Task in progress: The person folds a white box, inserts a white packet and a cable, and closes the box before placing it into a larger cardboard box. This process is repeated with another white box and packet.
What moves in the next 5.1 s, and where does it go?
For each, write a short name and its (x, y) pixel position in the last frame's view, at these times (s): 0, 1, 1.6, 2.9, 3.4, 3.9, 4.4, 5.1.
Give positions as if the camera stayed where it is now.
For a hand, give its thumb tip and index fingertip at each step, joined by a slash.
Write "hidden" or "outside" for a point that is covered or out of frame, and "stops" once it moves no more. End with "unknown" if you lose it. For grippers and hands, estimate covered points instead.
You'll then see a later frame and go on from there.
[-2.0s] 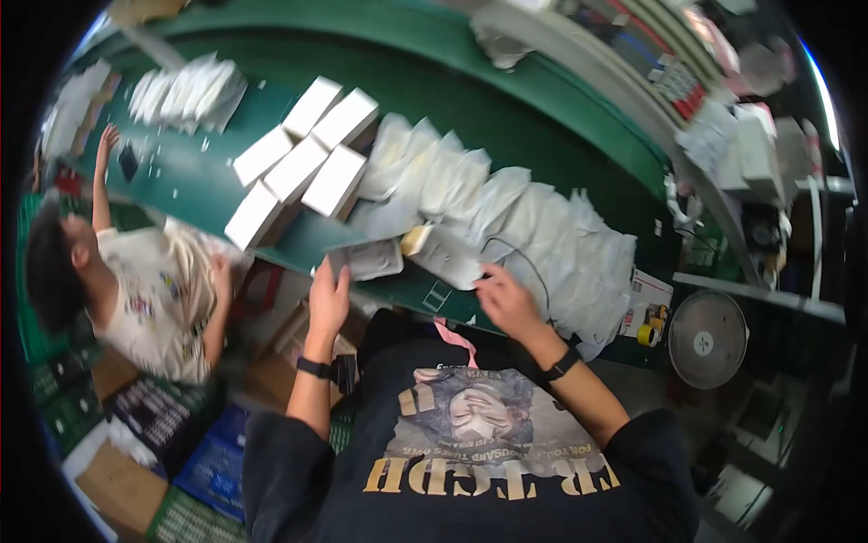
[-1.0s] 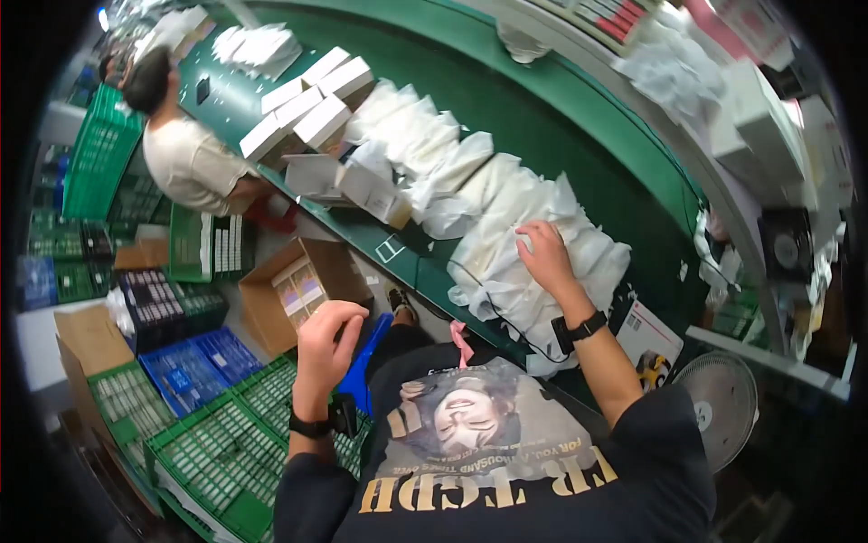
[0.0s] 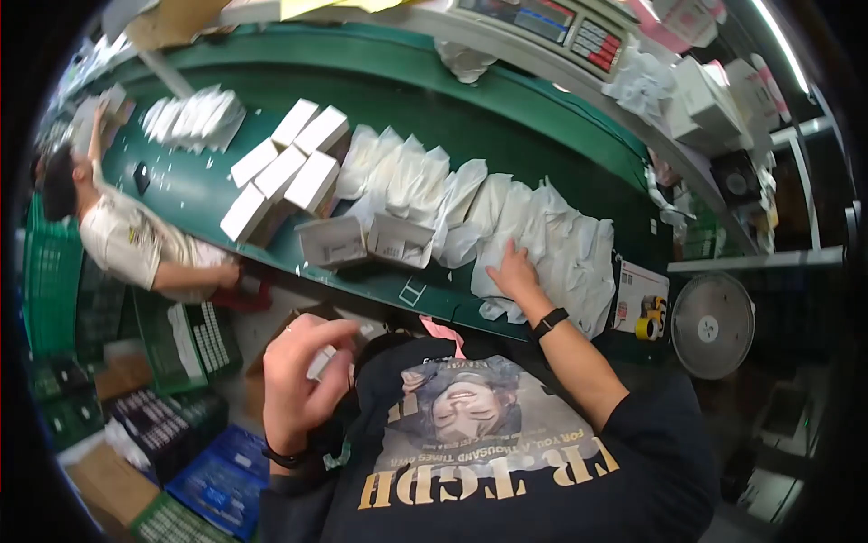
white plastic-wrapped packet: (505, 258) (501, 254) (468, 306) (477, 285) (478, 290) (486, 291) (493, 288) (487, 294)
left hand: (350, 358)/(351, 333) (423, 307)/(435, 273) (426, 333)/(431, 332) (430, 289)/(427, 286) (443, 284)/(444, 282) (454, 275)/(452, 274) (446, 279)/(442, 278) (450, 275)/(443, 278)
right hand: (488, 270)/(513, 239) (545, 264)/(529, 247) (494, 290)/(474, 290) (509, 323)/(512, 320) (503, 319)/(507, 311) (518, 313)/(519, 313) (526, 322)/(536, 318) (515, 331)/(527, 327)

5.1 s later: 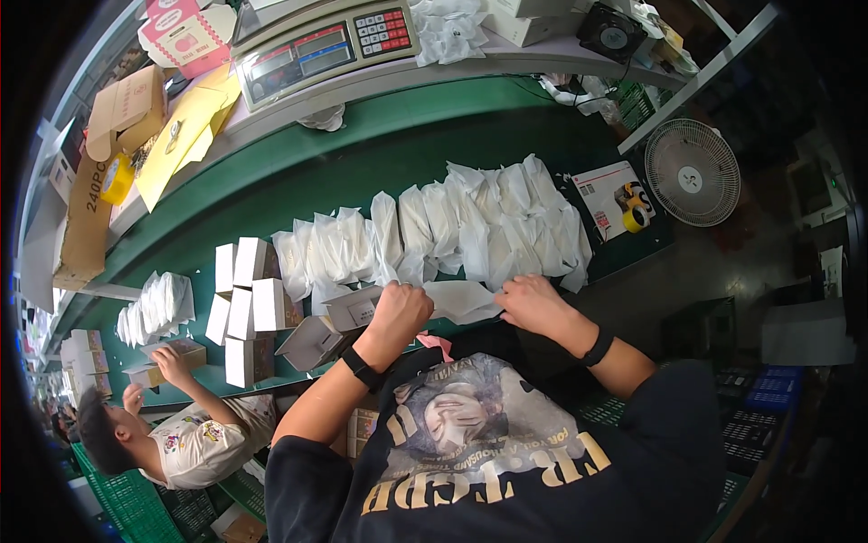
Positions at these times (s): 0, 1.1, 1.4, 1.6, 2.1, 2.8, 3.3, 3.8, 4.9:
white plastic-wrapped packet: (461, 300) (458, 321) (455, 321) (455, 321) (454, 325) (455, 308) (457, 314) (460, 321) (374, 325)
left hand: (418, 307)/(414, 314) (417, 351)/(411, 348) (413, 362)/(398, 329) (432, 346)/(407, 304) (425, 329)/(434, 314) (428, 299)/(430, 301) (438, 306)/(432, 284) (447, 340)/(445, 309) (350, 324)/(348, 306)
right hand: (506, 315)/(514, 305) (506, 344)/(512, 325) (514, 355)/(512, 305) (486, 356)/(486, 298) (482, 331)/(475, 322) (480, 297)/(487, 303) (472, 301)/(478, 295) (487, 330)/(473, 307) (389, 297)/(385, 310)

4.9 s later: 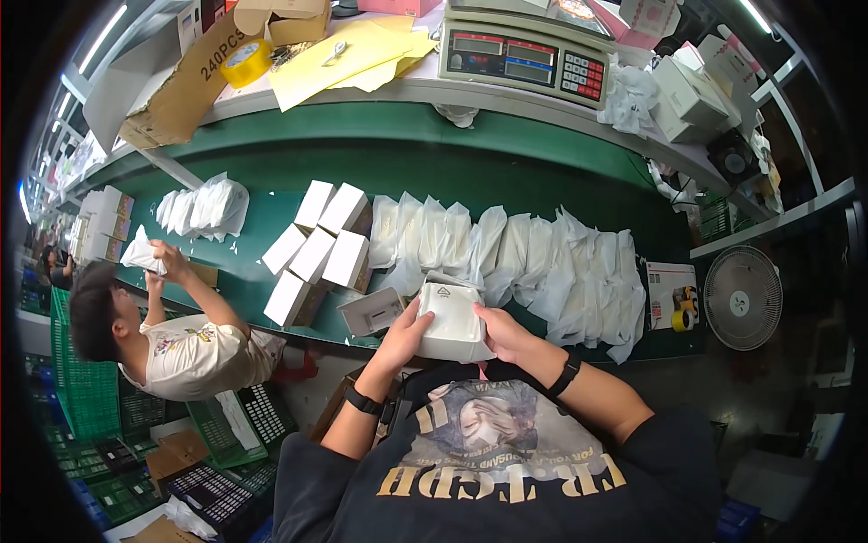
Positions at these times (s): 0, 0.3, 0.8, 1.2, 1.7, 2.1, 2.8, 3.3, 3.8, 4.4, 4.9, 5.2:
small white cardboard box: (452, 281) (452, 281) (456, 309) (451, 298) (451, 296) (486, 315) (494, 319) (488, 321) (501, 321) (493, 322) stops
white plastic-wrapped packet: (452, 322) (456, 319) (453, 292) (447, 293) (448, 290) (483, 315) hidden hidden hidden hidden hidden hidden
left hand: (433, 311)/(431, 294) (449, 325)/(438, 289) (439, 292)/(419, 286) (446, 316)/(438, 289) (448, 319)/(440, 292) (451, 339)/(449, 313) (476, 334)/(472, 316) (465, 296)/(462, 297) (486, 315)/(487, 308) (448, 290)/(446, 283) (472, 333)/(471, 313) (473, 331)/(472, 314)
right hand: (474, 303)/(460, 312) (476, 301)/(456, 314) (473, 305)/(473, 300) (483, 325)/(479, 322) (463, 304)/(476, 310) (509, 317)/(514, 320) (508, 334)/(505, 322) (514, 298)/(502, 296) (507, 302)/(497, 294) (508, 302)/(498, 296) (500, 328)/(494, 302) (499, 333)/(498, 307)

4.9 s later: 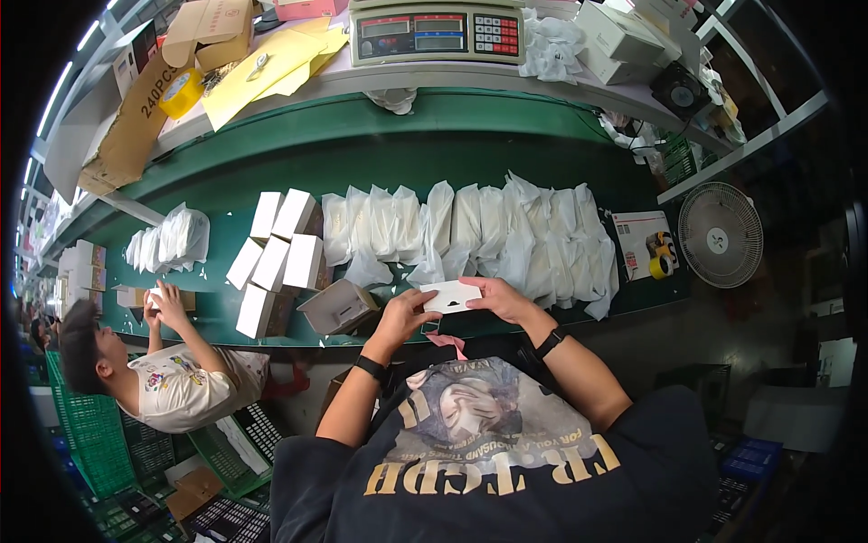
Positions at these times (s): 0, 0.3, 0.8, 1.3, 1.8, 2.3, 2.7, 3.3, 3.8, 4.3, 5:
left hand: (437, 313)/(433, 294) (438, 312)/(433, 295) (437, 313)/(438, 288) (439, 316)/(444, 283) (438, 317)/(442, 286) (448, 317)/(437, 273) stops
right hand: (466, 304)/(456, 279) (466, 309)/(461, 284) (463, 310)/(452, 289) (464, 310)/(452, 292) (463, 315)/(449, 297) (469, 299)/(471, 280) (445, 299)/(450, 311) (449, 303)/(457, 316) (450, 303)/(460, 318) stops

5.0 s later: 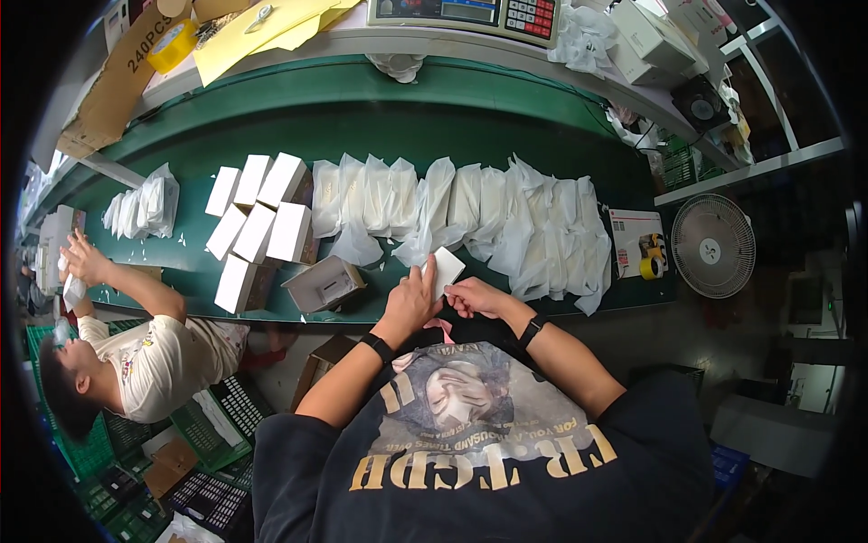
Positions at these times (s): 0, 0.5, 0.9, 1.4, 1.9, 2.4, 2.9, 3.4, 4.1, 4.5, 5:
small white cardboard box: (443, 273) (445, 271) (446, 271) (447, 273) (463, 297) (462, 299) (463, 300) (465, 302) (454, 301) (421, 283) (293, 304)
small white cardboard box: (324, 285) (324, 285) (324, 285) (324, 285) (324, 285) (324, 285) (324, 285) (324, 285) (324, 285) (319, 289) (291, 401)
left hand: (440, 303)/(428, 256) (439, 302)/(428, 255) (441, 300)/(429, 254) (448, 299)/(431, 255) (452, 323)/(457, 281) (456, 318)/(458, 279) (456, 317)/(457, 281) (458, 313)/(457, 283) (446, 315)/(445, 281) (335, 313)/(330, 308) (314, 404)/(311, 400)
right hand: (445, 289)/(454, 305) (445, 287)/(455, 300) (446, 289)/(455, 300) (453, 294)/(459, 305) (460, 308)/(456, 270) (457, 316)/(456, 270) (458, 313)/(453, 276) (467, 317)/(454, 273) (465, 314)/(457, 277) (439, 298)/(440, 259) (318, 307)/(293, 278)

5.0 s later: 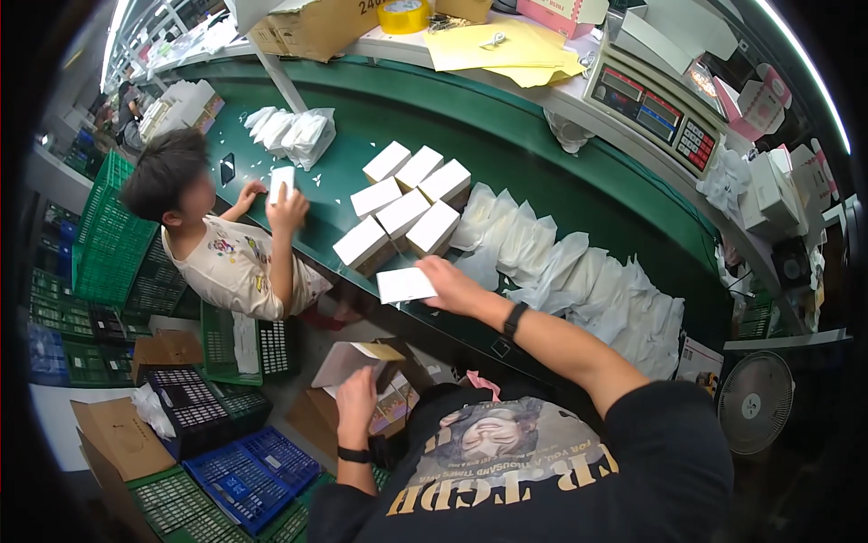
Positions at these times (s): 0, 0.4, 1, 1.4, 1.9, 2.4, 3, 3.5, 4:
small white cardboard box: (407, 286) (387, 265) stops
small white cardboard box: (355, 364) (410, 359) (514, 332) (524, 337) (524, 336) (540, 330) (544, 340) (544, 346) (531, 348)
left hand: (373, 377)/(372, 373) (419, 383)/(425, 372) (506, 359)/(509, 356) (517, 359)/(517, 358) (522, 355)/(524, 355) (535, 348)/(532, 349) (540, 363)/(539, 359) (535, 379)/(539, 361) (511, 354)/(500, 338)
right hand: (427, 301)/(420, 266) (409, 268)/(396, 245) (523, 330)/(529, 322) (533, 341)/(543, 335) (539, 332)/(535, 319) (560, 328)/(559, 318) (575, 333)/(575, 323) (627, 424)/(627, 425) (615, 358)/(615, 357)

